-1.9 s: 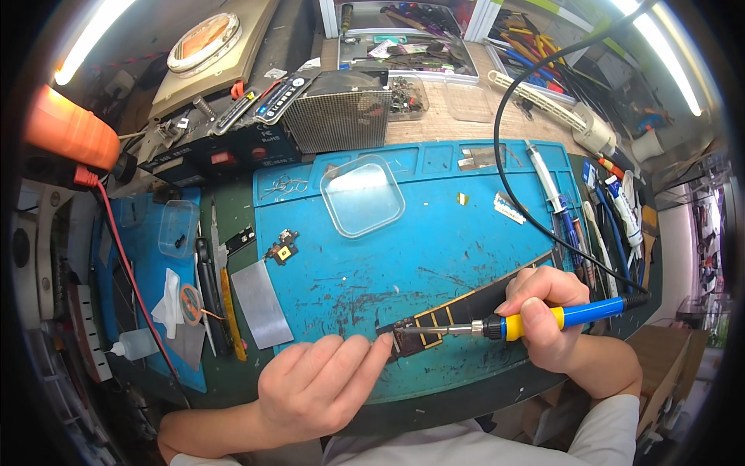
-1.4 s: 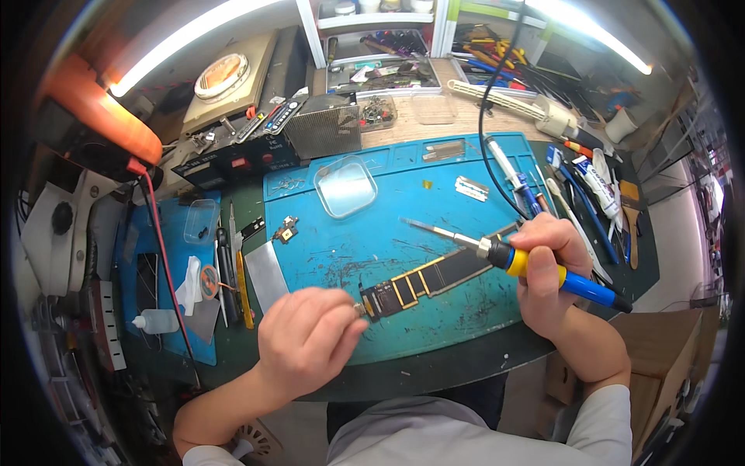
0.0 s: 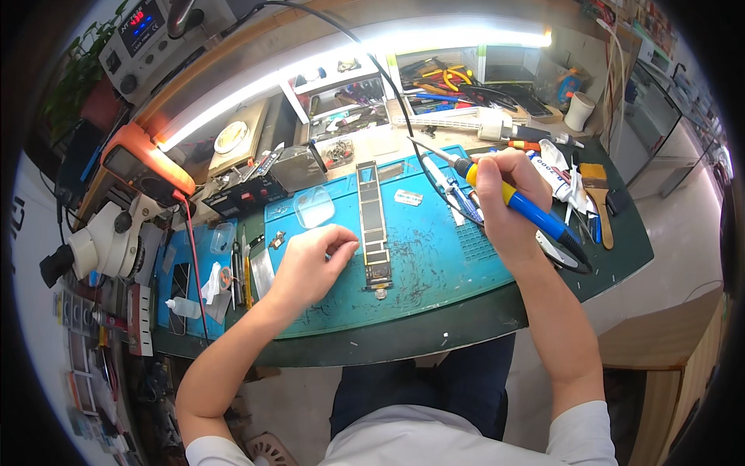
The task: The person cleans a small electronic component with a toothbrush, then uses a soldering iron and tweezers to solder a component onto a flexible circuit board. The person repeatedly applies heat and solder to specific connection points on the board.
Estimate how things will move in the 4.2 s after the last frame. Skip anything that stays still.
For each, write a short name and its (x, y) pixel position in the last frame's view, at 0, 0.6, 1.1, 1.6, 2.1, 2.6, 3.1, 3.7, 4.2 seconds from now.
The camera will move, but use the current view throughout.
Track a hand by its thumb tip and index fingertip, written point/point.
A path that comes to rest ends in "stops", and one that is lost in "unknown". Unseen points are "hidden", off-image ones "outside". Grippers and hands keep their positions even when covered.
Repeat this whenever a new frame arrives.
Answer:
blue and yellow soldering iron: (476, 176) (460, 307) (506, 307) (616, 273) (615, 275) (588, 261) (464, 320) (463, 309) (470, 306)
metal tweezers with yellow label: hidden hidden hidden hidden hidden (280, 264) (298, 299) (330, 304) (332, 307)
left hand: (356, 249)/(354, 240) (368, 313)/(380, 287) (366, 314)/(380, 288) (422, 228)/(455, 208) (479, 186)/(482, 182) (294, 279)/(298, 274) (332, 309)/(333, 292) (361, 308)/(365, 294) (362, 311)/(363, 295)
right hand: (475, 161)/(479, 167) (444, 324)/(453, 290) (498, 325)/(508, 290) (613, 293)/(629, 241) (617, 288)/(623, 242) (574, 277)/(587, 230) (446, 331)/(455, 300) (456, 320)/(454, 294) (463, 302)/(466, 297)

